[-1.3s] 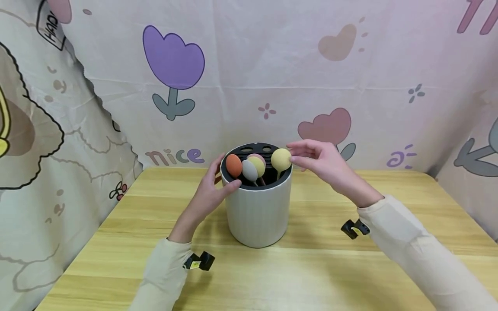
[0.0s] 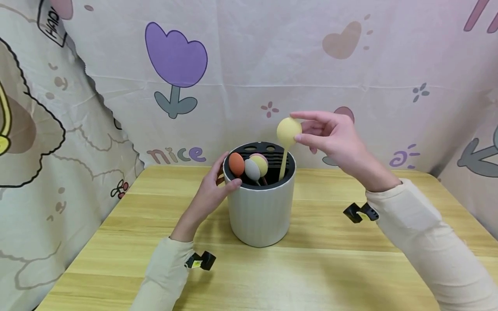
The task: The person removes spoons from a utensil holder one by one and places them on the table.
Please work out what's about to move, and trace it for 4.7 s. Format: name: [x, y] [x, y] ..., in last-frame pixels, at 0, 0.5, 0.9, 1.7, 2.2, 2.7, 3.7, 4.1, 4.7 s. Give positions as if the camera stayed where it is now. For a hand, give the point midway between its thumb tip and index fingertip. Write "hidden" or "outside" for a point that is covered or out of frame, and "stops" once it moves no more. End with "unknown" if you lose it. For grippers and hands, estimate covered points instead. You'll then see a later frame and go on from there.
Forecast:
yellow long-handled spoon: [289, 134] [311, 99] [310, 124] [308, 182] [303, 207] [299, 212] stops
right hand: [290, 125] [319, 93] [314, 117] [307, 182] [299, 208] [296, 214] [304, 174] [297, 167] [266, 160]

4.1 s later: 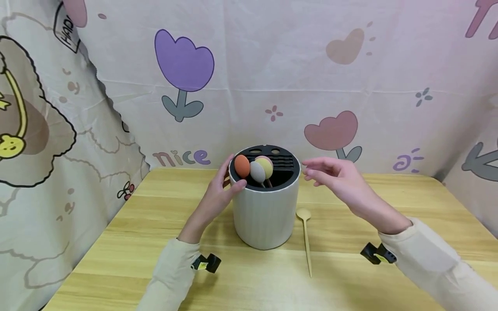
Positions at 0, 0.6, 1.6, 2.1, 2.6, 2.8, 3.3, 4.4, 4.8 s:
yellow long-handled spoon: [266, 167] [266, 167] [260, 167] [265, 164] [270, 145] [275, 137] [292, 114] [315, 147] [317, 168]
right hand: [302, 168] [271, 161] [259, 171] [268, 165] [274, 146] [278, 137] [297, 112] [315, 146] [314, 169]

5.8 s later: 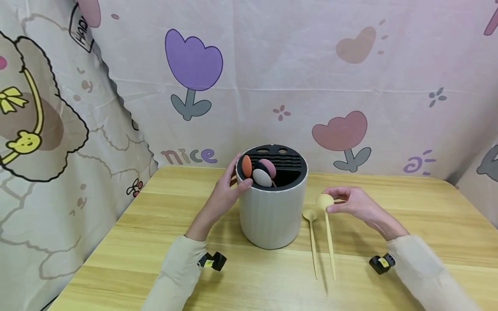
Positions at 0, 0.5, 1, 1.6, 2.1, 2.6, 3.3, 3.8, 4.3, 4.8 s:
yellow long-handled spoon: [324, 203] [328, 212] [326, 216] stops
right hand: [322, 204] [323, 214] [322, 219] [322, 219] [324, 202] [316, 188] [289, 171] [270, 160] [260, 165] [271, 168]

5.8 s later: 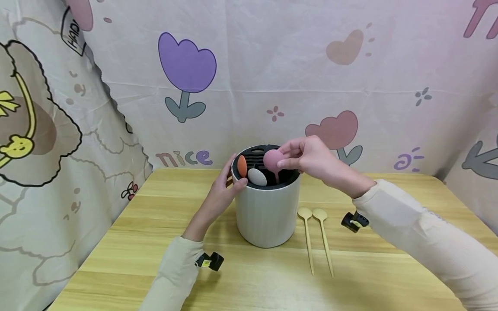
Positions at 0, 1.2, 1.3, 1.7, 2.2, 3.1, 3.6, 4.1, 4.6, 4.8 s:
pink long-handled spoon: [273, 161] [297, 113] [300, 108] [310, 112] [314, 134] [323, 179] [329, 198] [334, 207] [336, 212] [336, 214]
right hand: [273, 162] [297, 112] [302, 107] [311, 109] [314, 127] [320, 180] [326, 201] [331, 209] [333, 216] [333, 217]

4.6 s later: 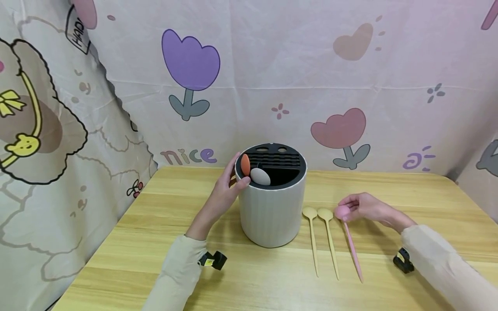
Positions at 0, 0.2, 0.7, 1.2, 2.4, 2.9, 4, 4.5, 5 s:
right hand: [339, 216] [339, 217] [337, 216] [337, 215] [330, 202] [330, 208] [298, 212] [270, 177] [260, 178]

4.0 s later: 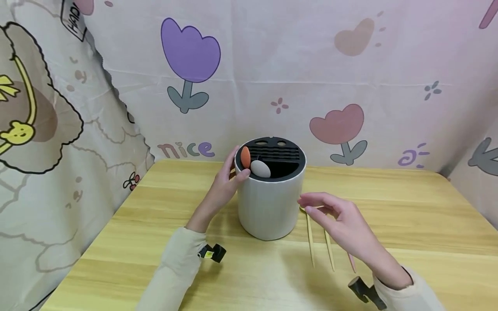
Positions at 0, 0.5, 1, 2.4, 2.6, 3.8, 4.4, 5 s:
white long-handled spoon: [261, 169] [261, 169] [262, 168] [290, 137] [298, 120] [313, 124] [314, 162] [332, 192]
right hand: [298, 205] [271, 170] [260, 171] [287, 132] [293, 116] [311, 119] [311, 164] [330, 192]

